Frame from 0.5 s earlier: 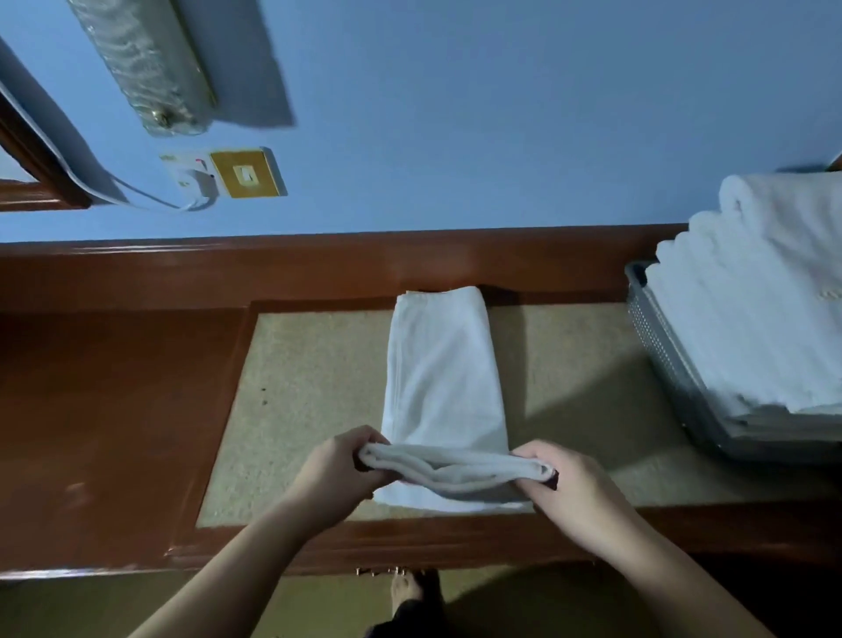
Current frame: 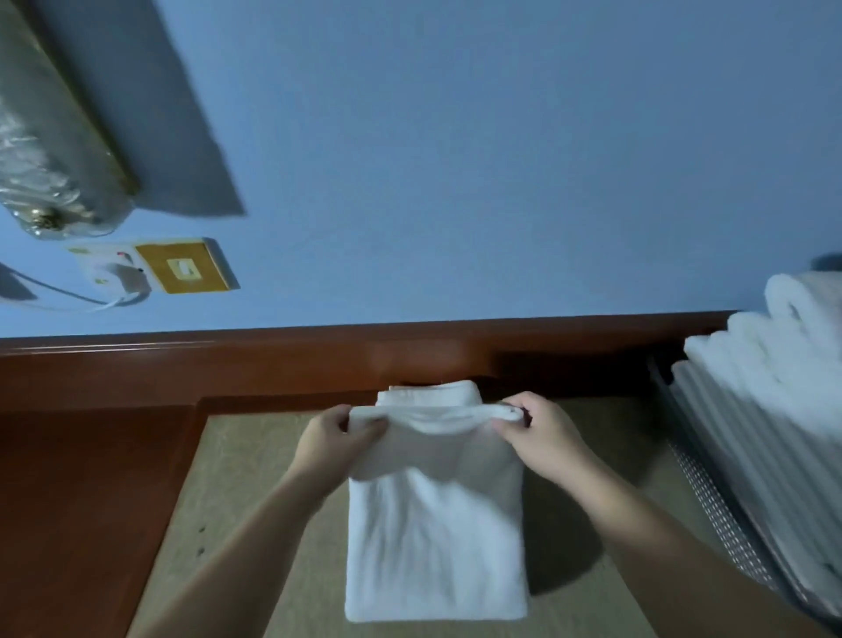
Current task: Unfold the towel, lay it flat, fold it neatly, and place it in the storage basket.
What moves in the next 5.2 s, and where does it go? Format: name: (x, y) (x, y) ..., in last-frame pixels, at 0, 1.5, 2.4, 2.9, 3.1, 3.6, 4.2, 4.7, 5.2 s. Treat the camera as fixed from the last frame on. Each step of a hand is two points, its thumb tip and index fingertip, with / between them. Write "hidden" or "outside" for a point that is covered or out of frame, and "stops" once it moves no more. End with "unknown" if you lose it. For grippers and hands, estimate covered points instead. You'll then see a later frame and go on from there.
white hotel towel with gold lettering: (435, 506) (437, 473) (433, 466) (434, 469) (433, 468) (462, 549) (442, 551) (439, 551) (461, 559)
left hand: (383, 422)/(373, 433) (429, 415)/(408, 390) (428, 505)/(408, 469) (400, 566)/(410, 491) (395, 562)/(407, 494) (405, 585)/(406, 539) (401, 448)/(389, 436) (394, 523)/(380, 551) (422, 552)/(405, 563)
right hand: (494, 422)/(494, 414) (437, 416)/(447, 389) (443, 517)/(448, 476) (462, 580)/(465, 512) (483, 556)/(473, 516) (524, 570)/(494, 532) (482, 453)/(475, 424) (490, 530)/(502, 546) (524, 533)/(525, 562)

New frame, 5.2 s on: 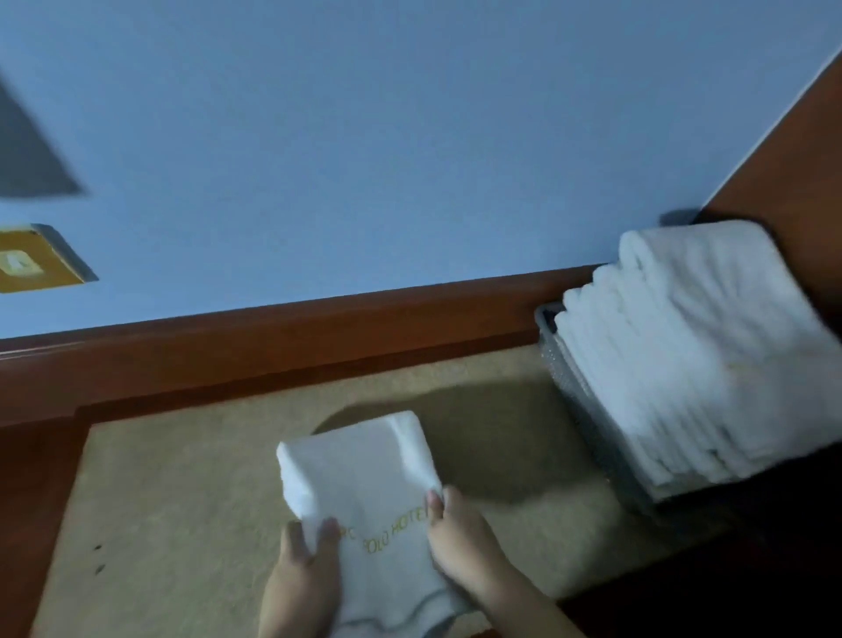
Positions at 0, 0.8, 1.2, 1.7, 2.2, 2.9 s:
white hotel towel with gold lettering: (375, 520) (830, 231) (766, 292) (777, 316) (728, 311) (769, 305)
left hand: (336, 522)/(322, 535) (823, 258)/(777, 266) (786, 333)/(720, 349) (804, 365)/(760, 377) (766, 328)/(682, 227) (834, 371)/(735, 257)
right hand: (431, 485)/(433, 510) outside (836, 297)/(840, 270) (840, 323)/(830, 301) (718, 269)/(716, 234) (759, 302)/(770, 261)

